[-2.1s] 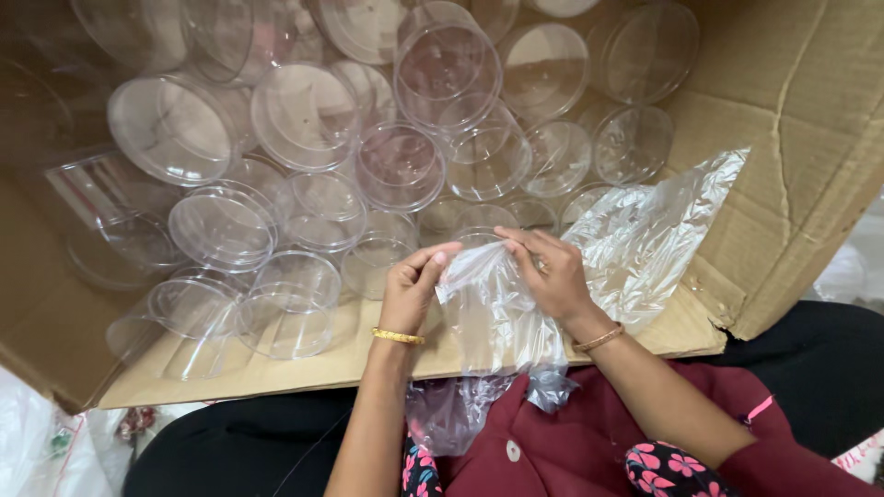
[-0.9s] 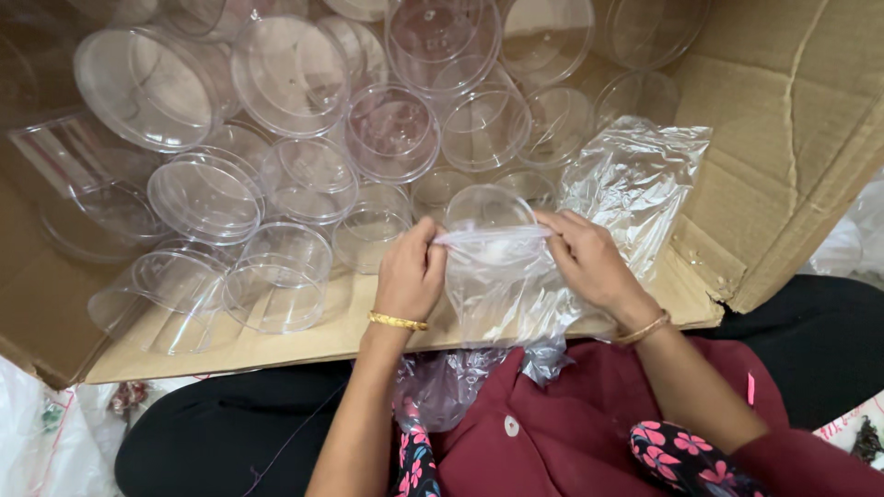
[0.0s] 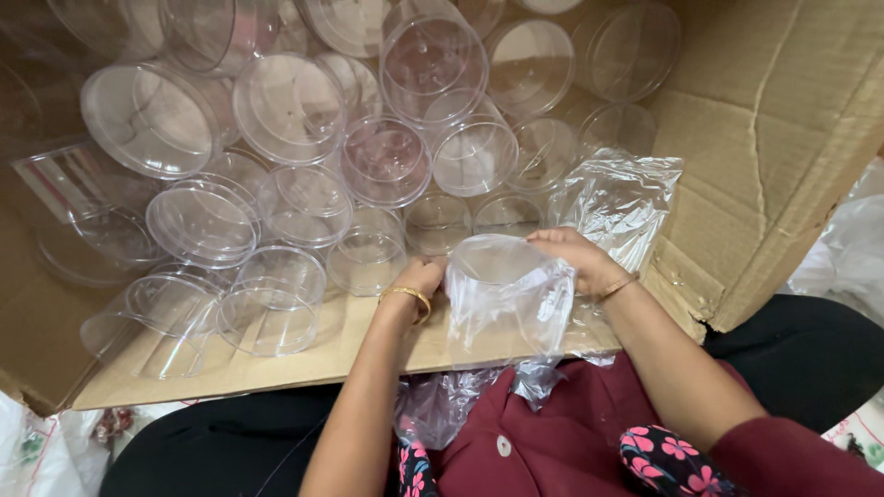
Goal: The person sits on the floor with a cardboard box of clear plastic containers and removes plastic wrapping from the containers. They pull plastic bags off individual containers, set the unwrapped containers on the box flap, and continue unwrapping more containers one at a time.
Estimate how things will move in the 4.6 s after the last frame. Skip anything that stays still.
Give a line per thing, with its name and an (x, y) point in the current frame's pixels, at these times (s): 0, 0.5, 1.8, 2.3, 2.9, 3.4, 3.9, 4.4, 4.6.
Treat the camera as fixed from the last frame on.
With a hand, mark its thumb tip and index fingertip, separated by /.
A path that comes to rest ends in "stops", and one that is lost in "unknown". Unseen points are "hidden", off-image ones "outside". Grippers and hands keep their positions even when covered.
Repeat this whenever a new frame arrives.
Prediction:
clear plastic bag: (508, 297) (532, 319) hidden hidden hidden hidden hidden hidden hidden
clear plastic bag: (617, 207) (617, 207) (561, 258) (543, 259) (627, 233) (590, 241) (487, 304) (505, 260) (514, 248)
clear round plastic container: (500, 283) (542, 292) hidden hidden hidden hidden hidden hidden hidden
left hand: (450, 260)/(454, 276) (487, 230)/(482, 229) (501, 249)/(511, 245) (457, 222)/(466, 224) (508, 267)/(514, 252) (463, 273)/(476, 276) (456, 228)/(464, 227) (439, 221)/(444, 230) (442, 207)/(437, 207)
right hand: (530, 246)/(523, 247) (555, 253)/(534, 238) (739, 197)/(815, 124) (616, 234)/(610, 234) (650, 187)/(640, 182) (602, 203)/(592, 198) (485, 246)/(482, 246) (586, 210)/(571, 224) (532, 169)/(533, 162)

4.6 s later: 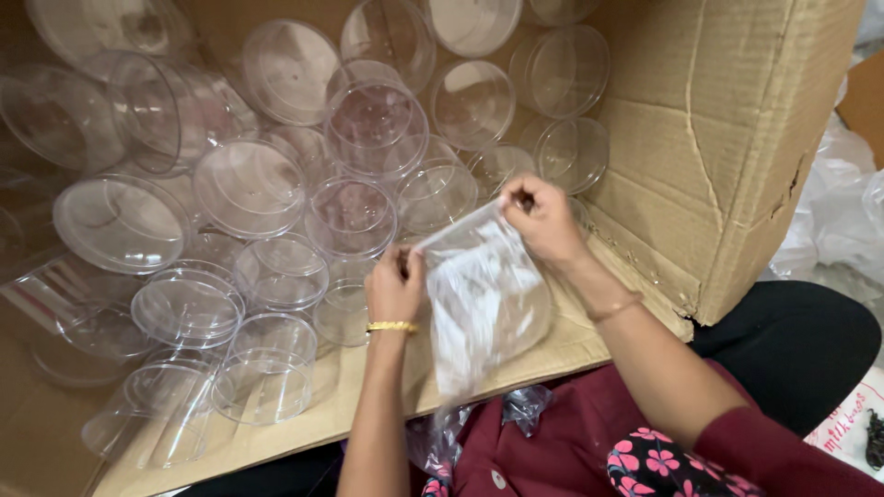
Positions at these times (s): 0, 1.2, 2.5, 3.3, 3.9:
clear plastic bag: (481, 297) (533, 284) outside hidden hidden
clear plastic bag: (477, 421) (477, 421) (477, 421) (477, 421) (463, 339)
clear round plastic container: (376, 128) (528, 274) outside hidden hidden
left hand: (420, 253)/(416, 253) (461, 245)/(461, 234) (503, 267)/(508, 261) (418, 360)/(420, 354) (434, 297)/(442, 283)
right hand: (499, 205)/(499, 198) (536, 208)/(528, 205) outside (487, 458)/(469, 415) (486, 271)/(469, 267)

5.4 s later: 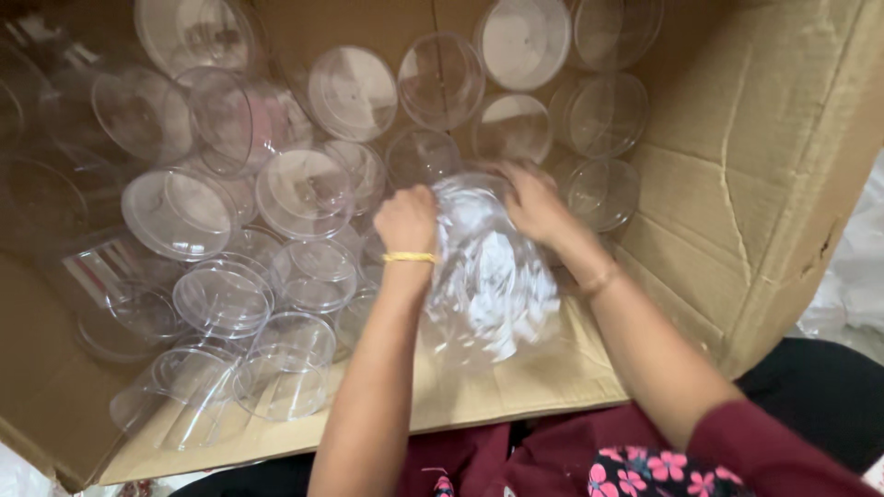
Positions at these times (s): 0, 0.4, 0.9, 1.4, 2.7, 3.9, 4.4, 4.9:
clear plastic bag: (490, 273) (519, 283) (523, 313) (542, 284) hidden hidden hidden hidden
clear round plastic container: (477, 221) (520, 286) (536, 309) (546, 269) hidden hidden hidden hidden
large cardboard box: (421, 228) (421, 228) (421, 228) (421, 228) (421, 228) (421, 228) (416, 198) (425, 192)
left hand: (422, 189)/(420, 203) (476, 239)/(468, 219) (498, 279)/(500, 276) (471, 190)/(472, 182) (420, 425)/(446, 459) (385, 376)/(372, 347) (407, 429)/(376, 444) (446, 429)/(433, 428)
right hand: (505, 183)/(486, 160) (556, 248)/(537, 230) (555, 269)/(544, 267) (569, 208)/(525, 213) (876, 113)/(822, 105) (446, 340)/(423, 273) (489, 371)/(435, 332) (517, 364)/(455, 336)

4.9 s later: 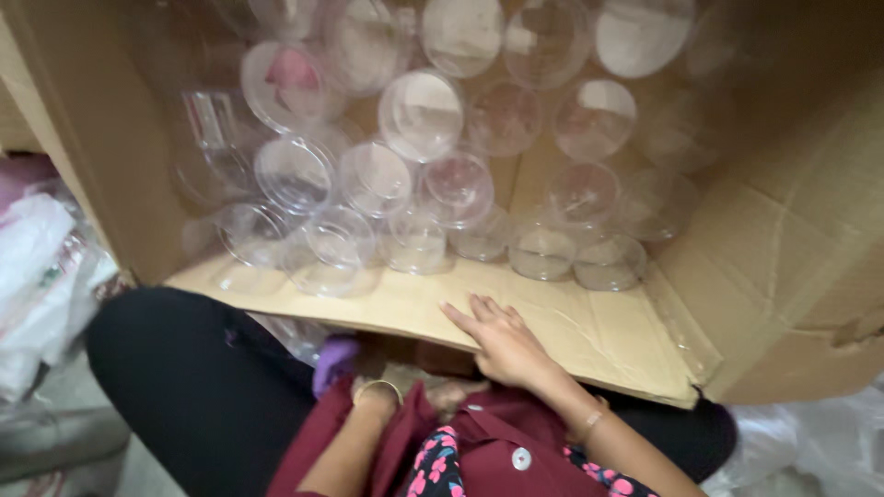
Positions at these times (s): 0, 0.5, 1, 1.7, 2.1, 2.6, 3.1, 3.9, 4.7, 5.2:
large cardboard box: (477, 173) (473, 188) (476, 181) (463, 181) (457, 186) (446, 194) stops
packet of white plastic bags: hidden hidden (341, 340) (392, 375) (405, 380) (389, 376) (378, 375) (376, 361) (287, 368) (287, 368)
bunch of translucent white bags: hidden hidden hidden hidden hidden hidden hidden (554, 417) (403, 304) (312, 367)
left hand: (402, 386)/(393, 381) (395, 303)/(386, 279) (429, 378)/(425, 361) (470, 453)/(478, 428) (430, 379)/(438, 352) (373, 370)/(399, 345) (388, 367)/(411, 344) (435, 423)/(453, 393) (387, 320)/(386, 274) (304, 309)/(321, 276)
right hand: (486, 352)/(444, 302) (532, 381)/(473, 318) (528, 378)/(470, 315) (505, 372)/(462, 316) (499, 354)/(466, 306) (477, 406)/(467, 390) (470, 399)/(466, 384) (619, 353)/(616, 339) (409, 169)/(414, 165) (345, 270)/(344, 272)

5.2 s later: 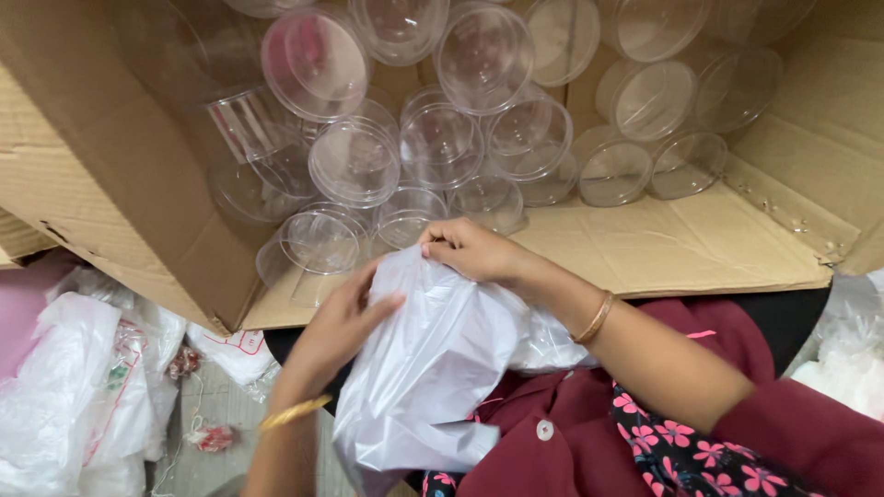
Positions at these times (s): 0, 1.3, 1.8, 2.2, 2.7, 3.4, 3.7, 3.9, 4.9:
clear round plastic container: (412, 226) (412, 226) (412, 226) (460, 256) (467, 263) (477, 310) (498, 316) (513, 388) hidden
bunch of translucent white bags: (425, 359) (416, 378) (413, 386) (401, 397) (409, 388) (409, 388) (379, 386) (387, 329) (502, 268)
translucent white plastic bag: hidden (454, 286) (443, 308) (475, 338) (471, 339) (468, 352) (484, 356) (503, 370) hidden
left hand: (400, 304)/(398, 266) (367, 269)/(378, 276) (384, 284)/(360, 258) (404, 286)/(405, 288) (415, 270)/(412, 268) (426, 294)/(427, 290) (449, 270)/(445, 259) (504, 213)/(503, 198) (510, 201)/(495, 203)
right hand: (418, 253)/(415, 256) (543, 237)/(529, 254) (477, 227)/(469, 222) (519, 252)/(496, 210) (524, 264)/(500, 239) (513, 261)/(504, 263) (518, 256)/(497, 273) (536, 301)/(497, 305) (561, 196)/(557, 190)

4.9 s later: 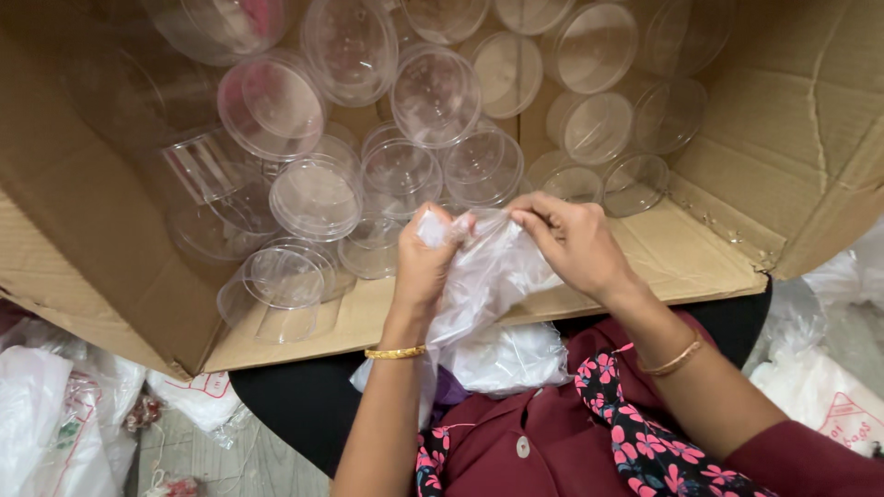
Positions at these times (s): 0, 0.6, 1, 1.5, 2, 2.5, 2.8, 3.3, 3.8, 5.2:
clear round plastic container: (435, 97) (435, 97) (439, 94) (490, 123) (490, 177) (733, 177) (876, 185) hidden hidden hidden
clear round plastic container: (483, 166) (483, 166) (483, 166) (483, 166) (483, 166) (483, 166) (483, 166) (483, 166) (483, 166) (538, 262)
bunch of translucent white bags: (470, 290) (442, 294) (389, 313) (380, 285) (390, 276) (479, 279) (511, 273) (503, 254) (504, 273) (439, 346)
translucent white plastic bag: hidden (476, 246) (450, 160) (478, 189) (486, 211) (717, 169) (861, 185) hidden hidden hidden
translucent white plastic bag: hidden hidden hidden hidden hidden hidden hidden hidden (528, 245) (529, 305)
left hand: (473, 224)/(459, 227) (424, 194)/(443, 212) (400, 146)/(390, 129) (437, 142)/(433, 95) (442, 132)/(441, 122) (553, 172)/(544, 163) (545, 182)/(552, 174) (531, 163)/(537, 160) (498, 213)/(499, 206) (490, 227)/(493, 230)
right hand: (521, 217)/(517, 212) (528, 181)/(522, 220) (496, 95)/(484, 63) (545, 141)/(534, 85) (524, 127)/(515, 124) (727, 175)/(690, 140) outside (551, 200)/(540, 192) (558, 199)/(551, 187) (559, 234)/(550, 225)

